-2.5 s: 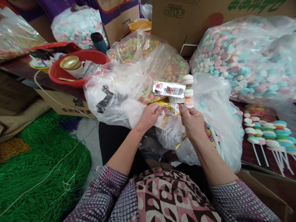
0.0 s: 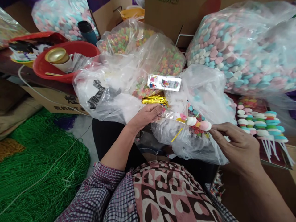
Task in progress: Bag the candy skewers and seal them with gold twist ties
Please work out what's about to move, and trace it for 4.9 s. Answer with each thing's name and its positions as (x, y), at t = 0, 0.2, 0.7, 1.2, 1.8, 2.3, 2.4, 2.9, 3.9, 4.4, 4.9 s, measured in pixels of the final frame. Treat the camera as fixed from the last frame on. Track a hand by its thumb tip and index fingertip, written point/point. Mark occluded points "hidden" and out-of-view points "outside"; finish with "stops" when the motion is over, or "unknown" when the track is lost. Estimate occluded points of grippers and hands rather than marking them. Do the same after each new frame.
marshmallow skewer with pink and orange base: (193, 122) (186, 125) (181, 119) (177, 115) (169, 110) (165, 111) (167, 110) (167, 111) (165, 113) (168, 113) (168, 105)
clear printed candy wrapper: (170, 115) (171, 118) (170, 108) (163, 97) (160, 87) (151, 92) (154, 93) (159, 92) (160, 102) (163, 99) (165, 96)
left hand: (165, 105)/(158, 115) (170, 109)/(160, 118) (154, 92)/(173, 94) (170, 92)/(174, 90) (178, 98)/(178, 104) (162, 86)/(169, 88) (166, 86)/(170, 94) (176, 98)/(174, 112) (164, 93)/(169, 105) (177, 105)/(178, 117) (186, 115)/(182, 116)
right hand: (210, 129)/(207, 130) (205, 132)/(202, 134) (194, 130)/(192, 132) (188, 129)/(184, 130) (179, 128)/(176, 128) (180, 130)/(177, 127) (181, 129)/(177, 128) (178, 129)/(175, 134) (175, 130)/(173, 138) (177, 127)/(172, 133) (176, 125)/(171, 125)

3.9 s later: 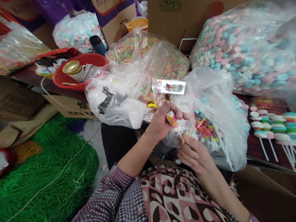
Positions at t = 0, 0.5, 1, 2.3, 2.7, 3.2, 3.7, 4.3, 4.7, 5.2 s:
marshmallow skewer with pink and orange base: (170, 117) (173, 117) (173, 109) (165, 119) (166, 118) (165, 118) (168, 122) (164, 122) (165, 119) (168, 120)
clear printed candy wrapper: (164, 106) (167, 103) (169, 100) (162, 114) (163, 113) (163, 116) (167, 121) (163, 120) (161, 111) (166, 115)
left hand: (168, 98)/(174, 109) (182, 109)/(183, 121) (191, 119)/(188, 119) (157, 99)/(165, 107) (162, 100)/(168, 109) (158, 99)/(165, 106) (166, 101)/(170, 112) (158, 101)/(164, 113) (164, 102)/(169, 113) (166, 101)/(172, 104)
right hand: (181, 134)/(179, 141) (183, 131)/(178, 137) (182, 129)/(176, 128) (174, 131)/(172, 129) (175, 129)/(176, 132) (178, 134)/(176, 132) (175, 138)/(170, 141) (172, 138)/(168, 133) (173, 129)/(172, 130) (170, 136)/(169, 140)

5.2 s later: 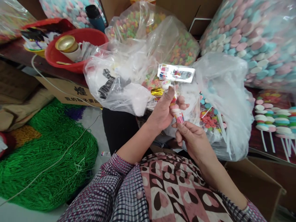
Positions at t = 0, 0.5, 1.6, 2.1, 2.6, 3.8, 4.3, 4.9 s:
marshmallow skewer with pink and orange base: (175, 106) (183, 105) (185, 102) (194, 106) (196, 108) (192, 104) (147, 84) (147, 85)
clear printed candy wrapper: (173, 101) (183, 98) (185, 99) (197, 103) (201, 105) (198, 99) (147, 80) (147, 82)
left hand: (175, 85)/(181, 89) (194, 110)/(197, 106) (194, 112)/(189, 119) (193, 118)/(186, 123) (189, 121)/(186, 127) (187, 112)/(186, 120) (151, 91)/(152, 98) (149, 93)/(152, 98)
right hand: (177, 123)/(173, 128) (184, 119)/(180, 133) (204, 109)/(199, 105) (192, 103)/(192, 98) (200, 100)/(193, 101) (195, 101)/(192, 99) (166, 87)/(161, 88) (167, 85)/(165, 89)

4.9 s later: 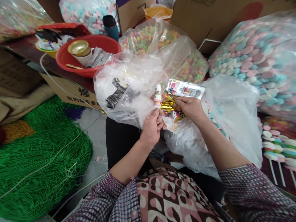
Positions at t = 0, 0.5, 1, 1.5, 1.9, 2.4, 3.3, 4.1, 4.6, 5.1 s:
marshmallow skewer with pink and orange base: (158, 100) (166, 105) (175, 108) (194, 119) (180, 110) (185, 110) (181, 118) (219, 163) hidden hidden
clear printed candy wrapper: (158, 97) (167, 101) (178, 103) (198, 116) (182, 106) (188, 105) (182, 114) (217, 164) hidden hidden
gold twist tie: (173, 99) (170, 113) (172, 117) (182, 128) (175, 121) (178, 119) (178, 121) hidden hidden hidden
clear printed candy wrapper: hidden hidden hidden hidden hidden hidden hidden hidden (179, 115) (173, 111)
left hand: (158, 108)/(161, 113) (167, 111)/(167, 117) (169, 114)/(171, 121) (180, 125)/(181, 135) (174, 113)/(175, 125) unknown
right hand: (176, 100)/(173, 104) (176, 114)/(170, 113) (176, 119)/(172, 119) (184, 127)/(180, 124) (178, 121)/(176, 122) (180, 121)/(180, 125) (185, 121)/(185, 125) (223, 150)/(213, 150) unknown

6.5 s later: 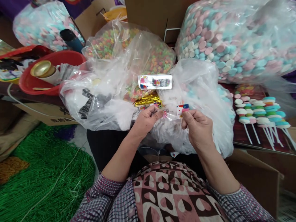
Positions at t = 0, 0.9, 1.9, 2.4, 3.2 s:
clear printed candy wrapper: (172, 111) (172, 120) (182, 117) (169, 110) (168, 110)
marshmallow skewer with teal base: (240, 109) (240, 109) (240, 109) (252, 112) (253, 93)
left hand: (165, 111)/(158, 117) (168, 114)/(164, 119) (171, 109)/(164, 115) (160, 104)/(155, 111) (160, 104)/(154, 111)
right hand: (183, 110)/(182, 116) (181, 113)/(182, 119) (245, 124)/(243, 121) (266, 126)/(260, 126) (279, 91)/(276, 94)

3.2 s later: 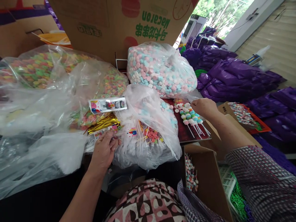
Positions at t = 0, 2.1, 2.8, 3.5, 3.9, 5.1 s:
clear printed candy wrapper: (125, 133) (119, 131) (122, 136) (130, 141) (128, 146) (94, 138)
marshmallow skewer with teal base: (183, 106) (183, 102) (154, 132) (150, 140) (146, 144) (114, 147)
left hand: (117, 129)/(111, 138) (111, 128)/(109, 140) (105, 135)/(107, 147) (118, 139)/(121, 145) (120, 141)/(120, 149) (106, 137)/(113, 137)
right hand: (192, 104)/(193, 106) (194, 98)/(195, 105) (168, 139)/(168, 138) (164, 145)/(164, 145) (162, 147)/(163, 147) (130, 156)/(131, 158)

